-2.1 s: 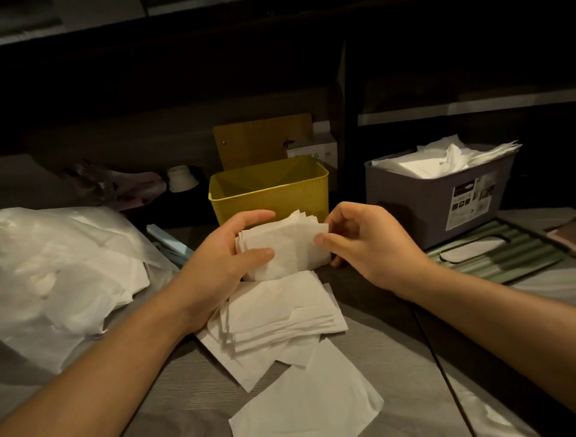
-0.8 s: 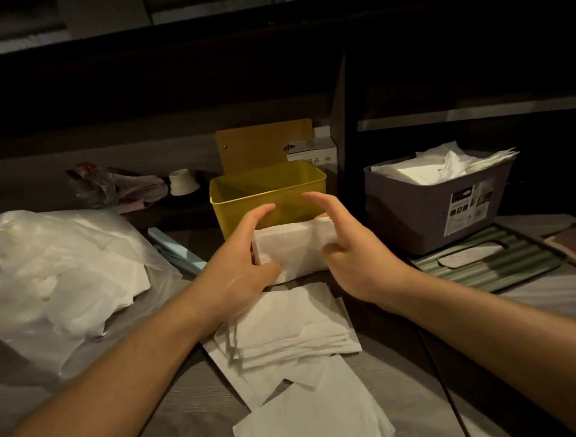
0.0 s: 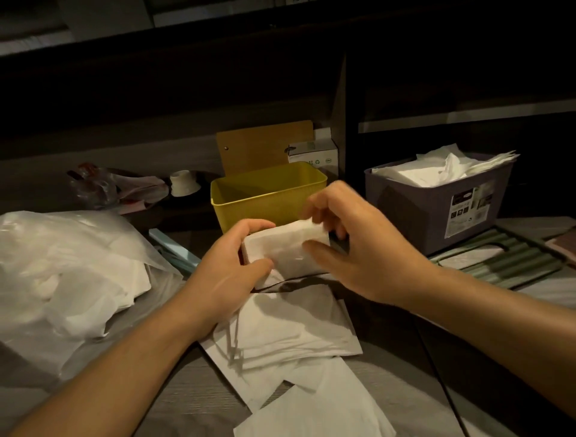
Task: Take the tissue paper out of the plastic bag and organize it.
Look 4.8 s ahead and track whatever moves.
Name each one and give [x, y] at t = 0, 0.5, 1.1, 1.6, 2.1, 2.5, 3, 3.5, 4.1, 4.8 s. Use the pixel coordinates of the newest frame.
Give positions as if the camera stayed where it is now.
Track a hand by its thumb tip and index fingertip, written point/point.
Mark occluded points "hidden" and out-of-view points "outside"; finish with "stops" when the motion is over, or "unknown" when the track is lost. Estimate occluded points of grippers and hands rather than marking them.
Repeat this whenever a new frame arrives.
stack of white tissues: [284, 251] [284, 249] [280, 240] [291, 249] [287, 256] stops
folded white tissues: [288, 317] [281, 322] [280, 280] [290, 267] [292, 264] [292, 265] [300, 263] [305, 267] [302, 250] [298, 253]
left hand: [272, 259]/[278, 224] [269, 259]/[279, 237] [272, 253]/[281, 234] [254, 221]/[277, 218] [271, 253]/[268, 217] [264, 264]/[273, 221] [271, 254]/[272, 219] [270, 265]/[275, 224] [267, 248]/[276, 221] [280, 263]/[274, 211]
right hand: [300, 244]/[294, 216] [319, 326]/[285, 308] [309, 261]/[306, 264] [321, 238]/[313, 239] [321, 232]/[311, 242] [310, 237]/[305, 231] [312, 245]/[305, 236] [321, 257]/[318, 251] [329, 234]/[327, 234] [318, 237]/[312, 222]

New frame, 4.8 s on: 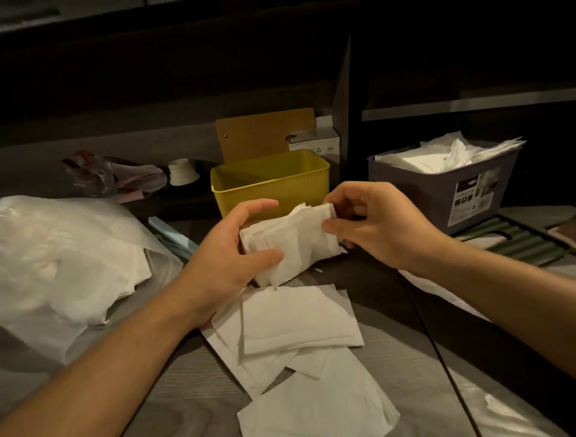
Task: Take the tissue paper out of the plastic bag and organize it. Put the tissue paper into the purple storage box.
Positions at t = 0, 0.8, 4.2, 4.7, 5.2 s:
stack of white tissues: [292, 243] [286, 249] [458, 141] [450, 147] [443, 153]
left hand: [283, 251]/[277, 198] [283, 256]/[271, 179] [291, 250]/[299, 235] [289, 251]/[300, 237] [286, 238]/[297, 233]
right hand: [321, 224]/[315, 209] [299, 248]/[284, 200] unknown

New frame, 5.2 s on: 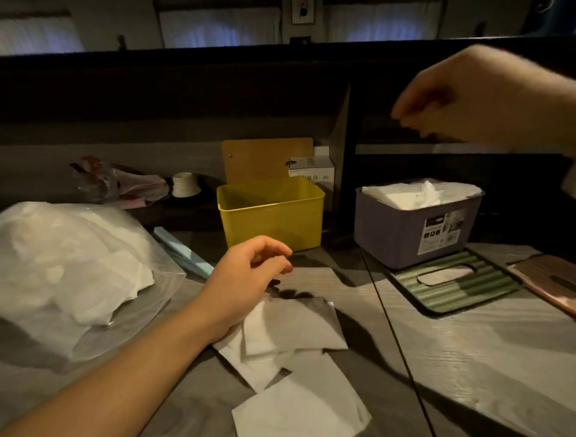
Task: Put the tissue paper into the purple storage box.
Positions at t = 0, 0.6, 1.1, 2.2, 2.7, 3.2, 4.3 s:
bundle of white tissues: [290, 326] [302, 294] [311, 261] [287, 276] [266, 246] [265, 246] [283, 262]
left hand: [282, 257]/[292, 253] [241, 234]/[259, 231] [273, 313]/[271, 290] [269, 231]/[285, 230] [251, 240]/[255, 217] [250, 241]/[252, 217] [264, 262]/[273, 233]
right hand: [408, 129]/[390, 124] [289, 280]/[291, 276] [308, 246]/[309, 247] [283, 259]/[286, 259] [313, 250]/[298, 246] [310, 278]/[290, 278] [297, 236]/[289, 231]

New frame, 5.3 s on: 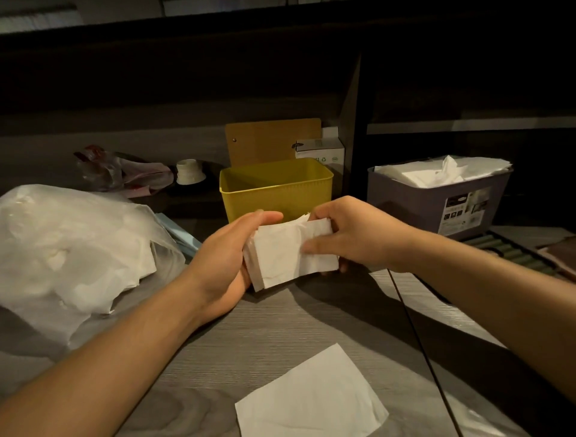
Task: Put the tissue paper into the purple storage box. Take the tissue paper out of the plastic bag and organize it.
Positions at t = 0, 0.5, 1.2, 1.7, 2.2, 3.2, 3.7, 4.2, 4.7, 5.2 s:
bundle of white tissues: [290, 252] [292, 255] [293, 255] [292, 254] [294, 257] [291, 246] [296, 244] [295, 180] [247, 180] hidden
left hand: [268, 212]/[287, 215] [279, 253]/[290, 212] [291, 258]/[285, 201] [277, 250]/[266, 190] [282, 265]/[272, 183] [279, 239]/[273, 196] [290, 248]/[291, 226] [254, 201]/[291, 214] [263, 208]/[286, 236] [270, 220]/[290, 235]
right hand: [299, 245]/[300, 237] [303, 258]/[292, 197] [308, 254]/[289, 195] [314, 244]/[298, 193] [315, 244]/[295, 192] [305, 246]/[295, 209] [303, 236]/[295, 222] [295, 170]/[316, 131] [261, 181]/[261, 182] [257, 200]/[260, 202]

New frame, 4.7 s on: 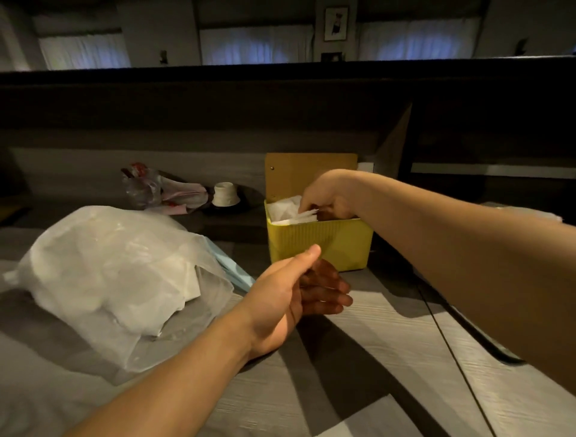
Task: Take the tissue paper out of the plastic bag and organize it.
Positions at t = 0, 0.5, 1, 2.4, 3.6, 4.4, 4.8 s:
single white tissue sheet: [376, 421] [376, 421] [376, 421] [350, 256] hidden hidden hidden
translucent plastic bag: [124, 281] [124, 281] [124, 281] [124, 281] [124, 281] [124, 281] [109, 264]
left hand: [320, 247]/[337, 274] [321, 257]/[340, 274] [323, 271]/[338, 272] [336, 268]/[333, 268] [345, 284]/[350, 297] [243, 357]/[253, 347] [132, 318]/[133, 308]
right hand: [304, 213]/[302, 214] [297, 230]/[298, 231] [326, 305]/[317, 301] [347, 243]/[341, 234] [297, 218]/[299, 217] [180, 270]/[179, 277] [146, 296]/[158, 285]

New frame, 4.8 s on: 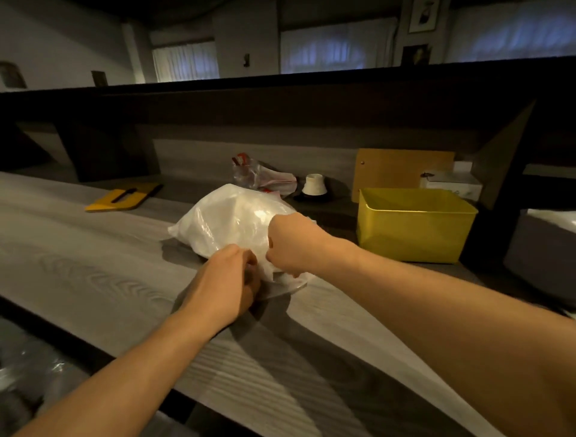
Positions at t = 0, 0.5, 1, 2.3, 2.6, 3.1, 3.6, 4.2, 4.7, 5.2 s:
translucent plastic bag: [236, 230] [228, 226] [224, 228] [333, 239] stops
pile of white tissues: hidden hidden [265, 244] [451, 302] [450, 314] [461, 321] [470, 327] [455, 328] stops
crumpled white tissue: hidden hidden hidden [464, 286] [467, 292] [488, 297] [508, 300] [485, 304] [487, 272] [447, 239]
left hand: [257, 271]/[258, 264] [231, 275]/[244, 279] [228, 274]/[243, 282] [436, 301]/[449, 279] [436, 301]/[450, 279] [456, 311]/[464, 271] [468, 326]/[478, 286] [428, 297]/[455, 294] [452, 316]/[469, 253] [467, 308]/[450, 226]
right hand: [270, 255]/[276, 249] [240, 257]/[264, 226] [259, 266]/[262, 230] [494, 304]/[461, 265] [508, 291]/[476, 275] [493, 304]/[462, 272] [517, 292]/[473, 276] [517, 310]/[473, 284] [502, 259]/[498, 279] [455, 226]/[456, 229]

